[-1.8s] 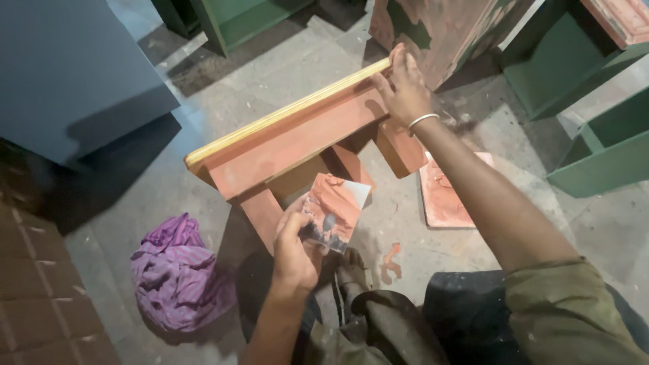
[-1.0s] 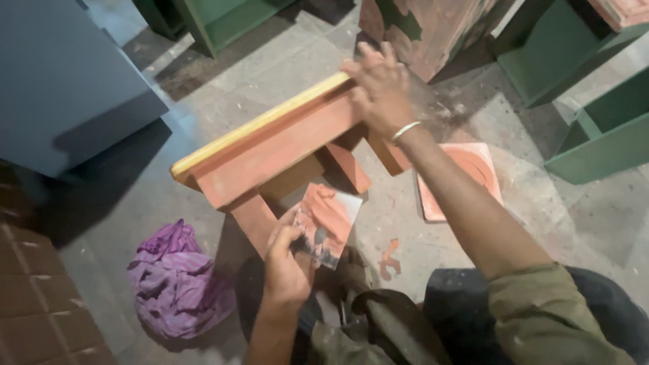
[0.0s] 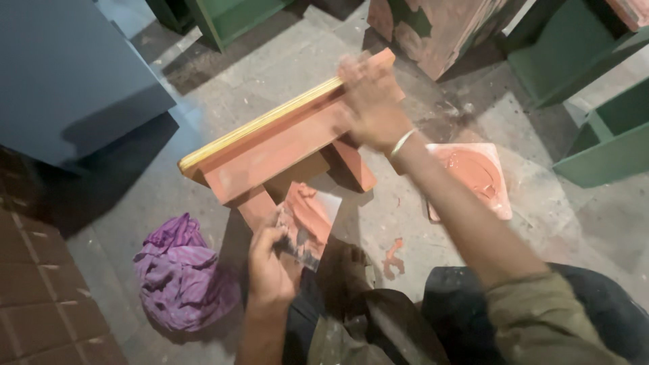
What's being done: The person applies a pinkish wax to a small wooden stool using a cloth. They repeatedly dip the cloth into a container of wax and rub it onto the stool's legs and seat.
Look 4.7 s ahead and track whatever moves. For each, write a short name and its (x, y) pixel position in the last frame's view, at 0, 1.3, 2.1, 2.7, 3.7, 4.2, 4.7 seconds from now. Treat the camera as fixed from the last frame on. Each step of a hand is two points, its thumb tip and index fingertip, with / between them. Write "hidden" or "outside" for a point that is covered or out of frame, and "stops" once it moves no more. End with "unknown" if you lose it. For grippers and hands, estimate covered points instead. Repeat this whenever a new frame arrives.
flat metal putty scraper: (307, 224) (255, 256) (274, 223) (242, 224) (193, 237) (182, 252) (210, 293)
left hand: (280, 227)/(294, 200) (226, 258)/(243, 224) (240, 228)/(251, 206) (215, 236)/(223, 203) (172, 248)/(177, 213) (162, 269)/(168, 229) (176, 293)/(187, 258)
right hand: (336, 114)/(341, 70) (269, 211)/(231, 179) (330, 254)/(292, 235) (269, 152)/(287, 99) (219, 172)/(222, 117) (239, 156)/(239, 101) (234, 250)/(183, 251)

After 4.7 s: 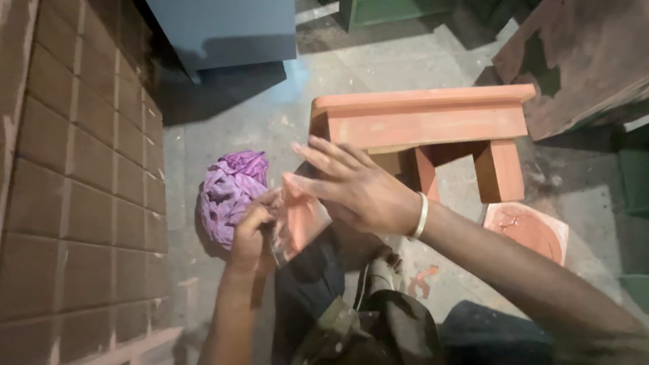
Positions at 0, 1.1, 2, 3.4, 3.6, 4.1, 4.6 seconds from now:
flat metal putty scraper: (298, 223) (302, 188) (319, 199) (441, 272) (457, 292) (464, 283) (457, 262)
left hand: (271, 209)/(293, 184) (278, 193)/(288, 172) (295, 199)/(316, 173) (428, 252)/(456, 243) (433, 263)/(463, 259) (441, 251)/(460, 250) (440, 238)/(456, 235)
right hand: (336, 196)/(299, 176) (331, 125)/(307, 107) (361, 128)/(348, 83) (522, 305)/(502, 248) (522, 299)/(507, 239) (507, 285)/(473, 238) (488, 315)/(460, 275)

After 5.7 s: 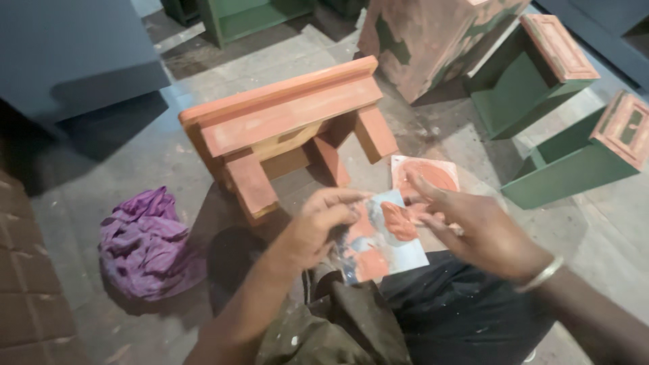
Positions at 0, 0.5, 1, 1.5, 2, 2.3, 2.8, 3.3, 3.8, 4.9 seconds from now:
flat metal putty scraper: (379, 237) (383, 229) (385, 238) (410, 217) (399, 254) (411, 215) (408, 206) (411, 235) (414, 242) (430, 212)
left hand: (351, 214)/(368, 199) (350, 206)/(369, 190) (357, 214)/(382, 199) (388, 242)/(405, 205) (378, 226)/(400, 214) (391, 189)/(407, 187) (383, 196)/(394, 191) (389, 222)/(399, 220) (388, 230)/(401, 225) (239, 251)/(235, 242)
right hand: (432, 226)/(407, 185) (436, 239)/(417, 188) (466, 239)/(443, 214) (446, 198)/(431, 215) (443, 235)/(412, 200) (445, 238)/(409, 207) (499, 191)/(502, 168) (418, 241)/(419, 197) (429, 250)/(420, 206) (430, 209)/(435, 213)

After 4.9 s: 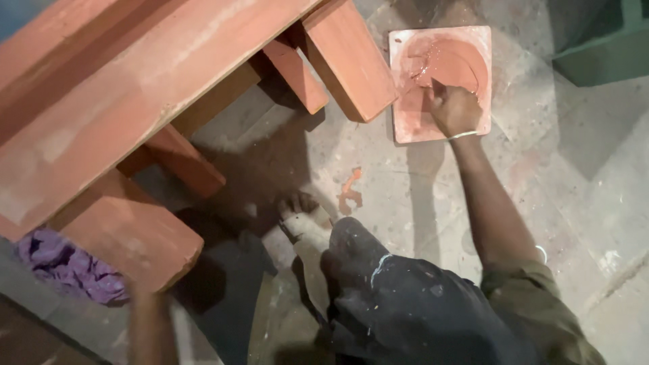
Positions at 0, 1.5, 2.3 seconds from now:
small wooden stool: (157, 91) (200, 56) (169, 92)
flat metal putty scraper: (433, 95) (442, 90) (417, 98)
left hand: (185, 221)/(179, 204) (191, 89)/outside (248, 80)/outside
right hand: (434, 92)/(440, 95) (414, 110)/(420, 104) (405, 101)/(407, 98)

